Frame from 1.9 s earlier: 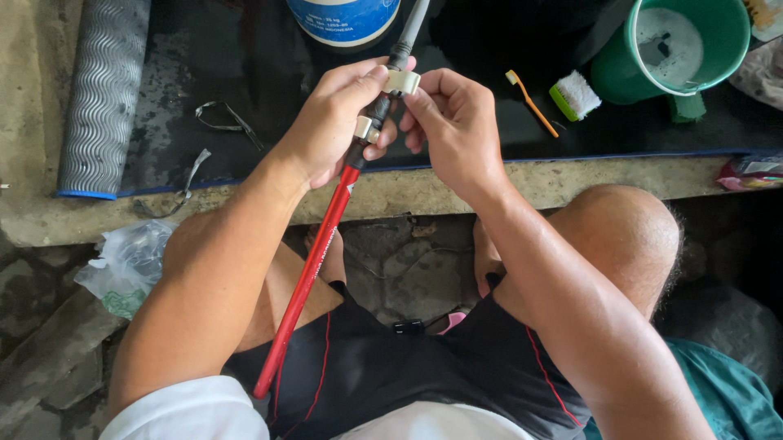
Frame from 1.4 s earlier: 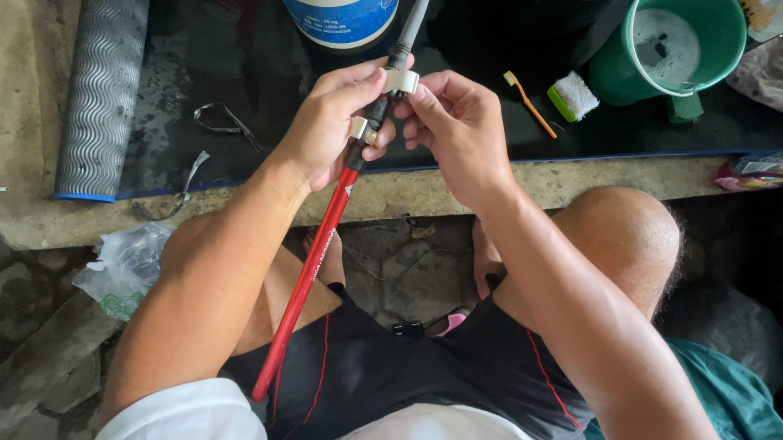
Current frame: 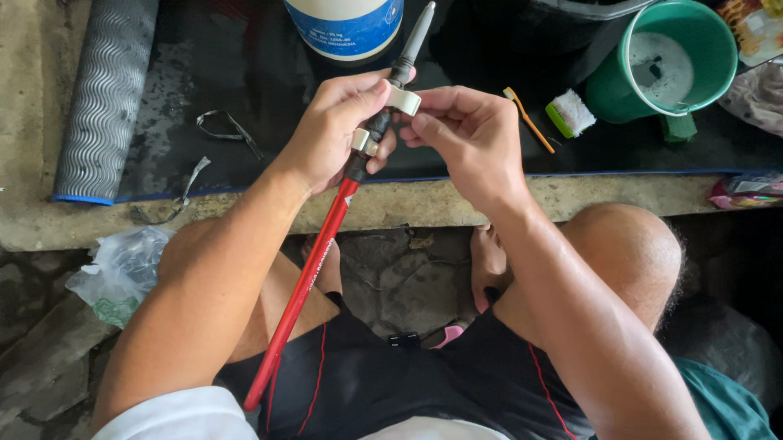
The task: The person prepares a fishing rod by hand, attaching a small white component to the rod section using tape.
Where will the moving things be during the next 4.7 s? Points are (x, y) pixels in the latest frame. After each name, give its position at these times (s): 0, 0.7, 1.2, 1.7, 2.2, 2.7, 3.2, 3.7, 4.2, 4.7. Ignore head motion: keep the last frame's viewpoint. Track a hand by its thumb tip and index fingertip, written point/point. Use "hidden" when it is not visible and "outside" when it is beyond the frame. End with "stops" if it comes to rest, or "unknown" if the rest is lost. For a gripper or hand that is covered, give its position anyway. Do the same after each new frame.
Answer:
red telescopic rod with grey tip and white clamps: (345, 194) (352, 197) (347, 201) (349, 207) (351, 212) (358, 221) (356, 230) stops
left hand: (390, 88)/(420, 74) (394, 89)/(408, 74) (380, 95)/(372, 118) (404, 130)/(378, 132) (397, 128)/(393, 134) (403, 141)/(400, 140) (407, 172)/(395, 143) (415, 162)/(402, 141) (417, 157)/(404, 141) (416, 152)/(402, 134)
right hand: (412, 112)/(406, 103) (404, 122)/(411, 116) (395, 122)/(407, 122) (396, 133)/(408, 124) (410, 137)/(419, 126) (424, 134)/(417, 146) (425, 138)/(409, 168) (427, 145)/(429, 171) (433, 131)/(428, 167) (432, 127)/(424, 154)

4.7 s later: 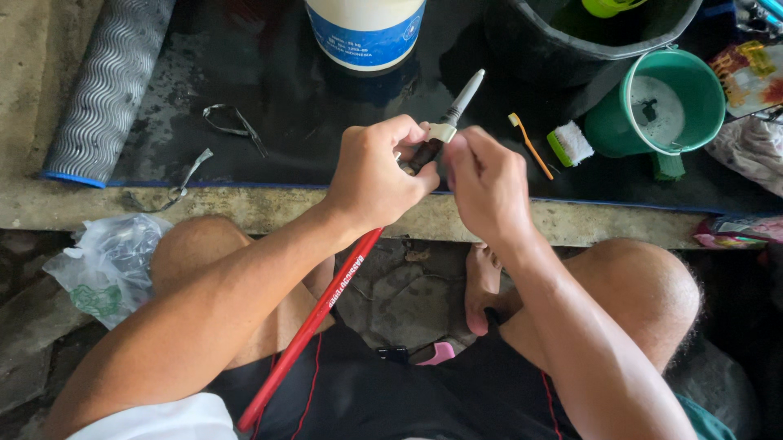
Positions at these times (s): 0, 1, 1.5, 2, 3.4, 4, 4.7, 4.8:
left hand: (442, 162)/(430, 143) (437, 155)/(431, 133) (436, 159)/(427, 137) (434, 154)/(425, 134) (426, 157)/(420, 138) (432, 156)/(425, 136) (446, 152)/(438, 136) (443, 154)/(437, 137)
right hand: (458, 140)/(446, 165) (469, 121)/(438, 162) (451, 132)/(445, 149) (445, 136)/(440, 149) (444, 137)/(435, 166) (449, 135)/(440, 159) (455, 138)/(454, 146) (447, 142)/(459, 149)

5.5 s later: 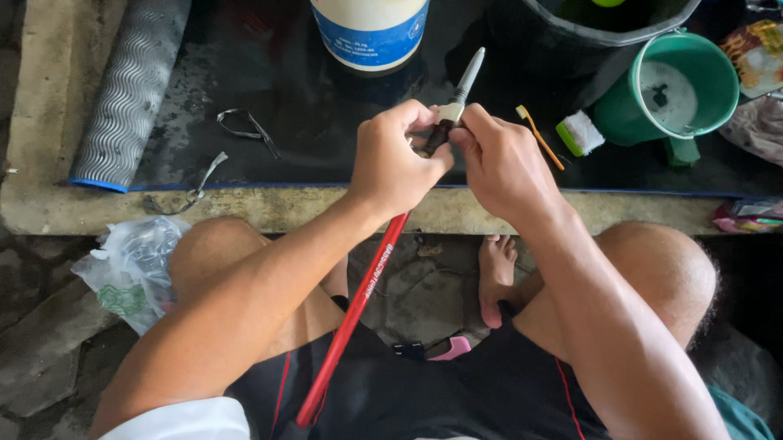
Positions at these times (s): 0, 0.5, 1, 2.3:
red telescopic rod with grey tip and white clamps: (398, 222) (396, 228) (403, 229) (410, 199)
left hand: (448, 144)/(441, 125) (447, 143)/(439, 132) (460, 143)/(448, 131) (420, 113)/(445, 100)
right hand: (452, 131)/(468, 141) (454, 129)/(454, 141) (461, 125)/(467, 143) (462, 116)/(462, 133)

